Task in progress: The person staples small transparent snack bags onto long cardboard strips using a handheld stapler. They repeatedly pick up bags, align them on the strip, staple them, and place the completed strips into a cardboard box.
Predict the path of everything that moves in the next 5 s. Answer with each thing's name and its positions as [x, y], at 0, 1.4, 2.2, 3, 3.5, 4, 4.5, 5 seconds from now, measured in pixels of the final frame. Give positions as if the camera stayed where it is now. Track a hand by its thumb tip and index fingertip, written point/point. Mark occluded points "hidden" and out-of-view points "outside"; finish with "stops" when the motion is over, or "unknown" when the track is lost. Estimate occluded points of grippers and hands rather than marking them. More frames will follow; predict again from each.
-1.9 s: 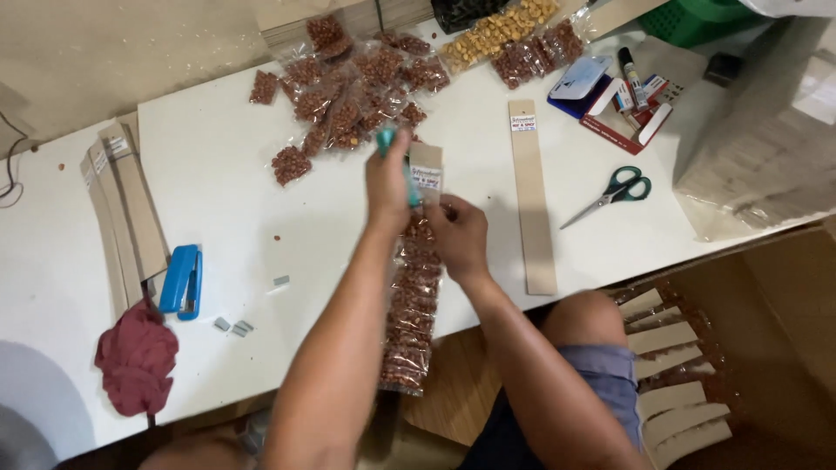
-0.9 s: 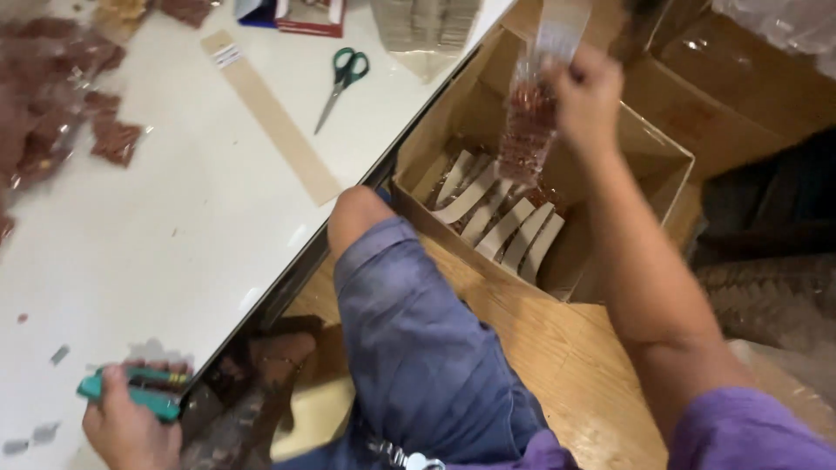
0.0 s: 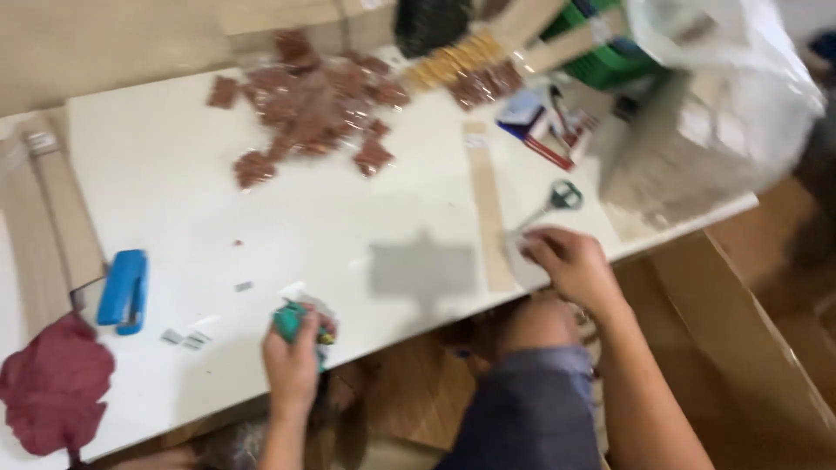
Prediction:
teal handheld stapler: [300, 326] [302, 321] [433, 342] [331, 274] [322, 254] [266, 282] [322, 269] [318, 250]
long labeled cardboard strip: [487, 206] [487, 206] [469, 149] [370, 165] [331, 166] [359, 181] [369, 174] [324, 173]
small clear bag of peanuts: hidden [420, 252] [425, 300] [378, 299] [375, 304] [370, 306] hidden hidden
left hand: [312, 315]/[318, 317] [314, 311]/[315, 311] [425, 334]/[426, 324] [355, 284]/[348, 276] [335, 230]/[349, 247] [285, 294]/[266, 282] [360, 282]/[339, 275] [328, 224]/[350, 241]
right hand: [530, 246]/[523, 239] [456, 226]/[479, 217] [452, 250]/[452, 243] [380, 272]/[381, 252] [372, 283]/[376, 261] [376, 280]/[371, 267] [371, 273]/[370, 277] [372, 278]/[369, 278]

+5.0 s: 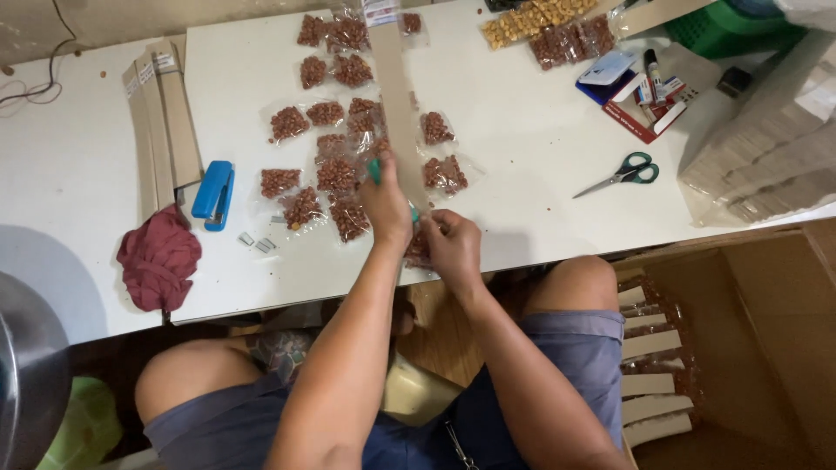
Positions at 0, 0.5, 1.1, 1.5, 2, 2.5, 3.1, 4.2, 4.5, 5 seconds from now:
teal handheld stapler: [380, 176] [356, 205] [369, 171] [377, 170] [377, 188] [377, 157] [365, 139] [473, 151] [456, 122] [449, 128]
long labeled cardboard strip: [396, 111] [441, 142] [424, 136] [400, 128] [428, 160] [425, 150] [440, 171] [522, 161] [511, 149] [486, 148]
left hand: [393, 151]/[411, 174] [375, 221]/[361, 206] [390, 162]/[390, 176] [393, 161]/[392, 166] [405, 190]/[394, 184] [390, 138]/[402, 155] [393, 166]/[369, 146] [464, 166]/[468, 146] [460, 153]/[465, 126] [473, 152]/[459, 137]
right hand: [425, 217]/[422, 218] [447, 194]/[438, 207] [427, 212]/[424, 214] [420, 219]/[420, 215] [459, 180]/[430, 199] [428, 203]/[431, 202] [443, 187]/[435, 189] [501, 191]/[511, 184] [526, 143]/[508, 151] [487, 165]/[484, 155]

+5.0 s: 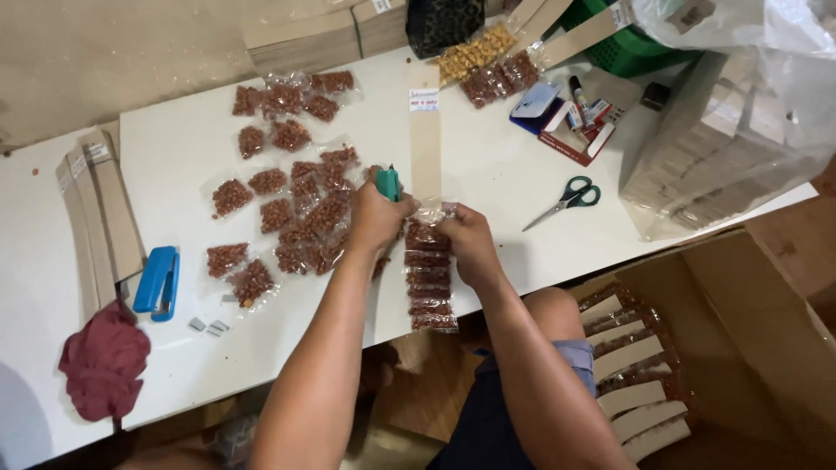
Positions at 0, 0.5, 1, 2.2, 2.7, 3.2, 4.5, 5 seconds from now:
teal handheld stapler: [388, 184] [383, 201] [385, 164] [386, 182] [384, 178] [375, 171] [361, 176] [305, 218]
long labeled cardboard strip: [427, 198] [431, 198] [433, 193] [426, 218] [426, 219] [413, 236] [407, 249] [405, 254]
left hand: [416, 205]/[400, 191] [412, 220]/[400, 199] [404, 149]/[406, 161] [410, 207]/[398, 188] [407, 196]/[396, 183] [387, 151]/[405, 169] [370, 154]/[387, 175] [315, 232]/[308, 229]
right hand: [430, 216]/[428, 205] [431, 205]/[429, 212] [439, 208]/[438, 210] [433, 200]/[429, 206] [422, 207]/[423, 205] [412, 221]/[412, 216] [410, 213]/[409, 214] [413, 199]/[409, 204]

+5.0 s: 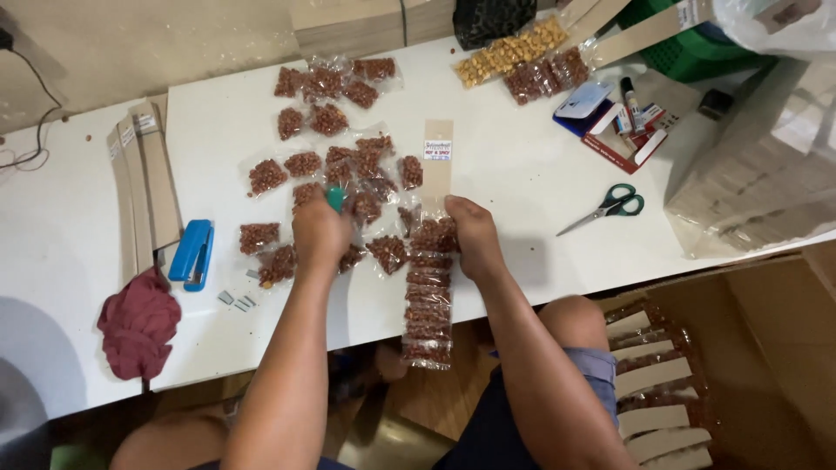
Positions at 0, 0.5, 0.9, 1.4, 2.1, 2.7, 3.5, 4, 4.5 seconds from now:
teal handheld stapler: [336, 200] [395, 198] [408, 139] [336, 189] [400, 204] [397, 137] [309, 326] [338, 337] [377, 349]
long labeled cardboard strip: [432, 245] [440, 240] [433, 246] [428, 253] [434, 255] [422, 261] [622, 272] outside [656, 410]
left hand: [344, 215]/[337, 212] [423, 210]/[411, 211] [429, 117]/[439, 141] [327, 204]/[318, 188] [437, 224]/[413, 218] [422, 118]/[427, 136] [322, 314]/[332, 321] [359, 331]/[357, 335] [398, 353]/[385, 348]
right hand: [446, 189]/[441, 194] [449, 189]/[443, 192] [443, 198]/[445, 194] [438, 200]/[436, 202] [453, 194]/[449, 199] [437, 197]/[437, 190] [704, 232]/[716, 242] outside [593, 411]/[604, 401]

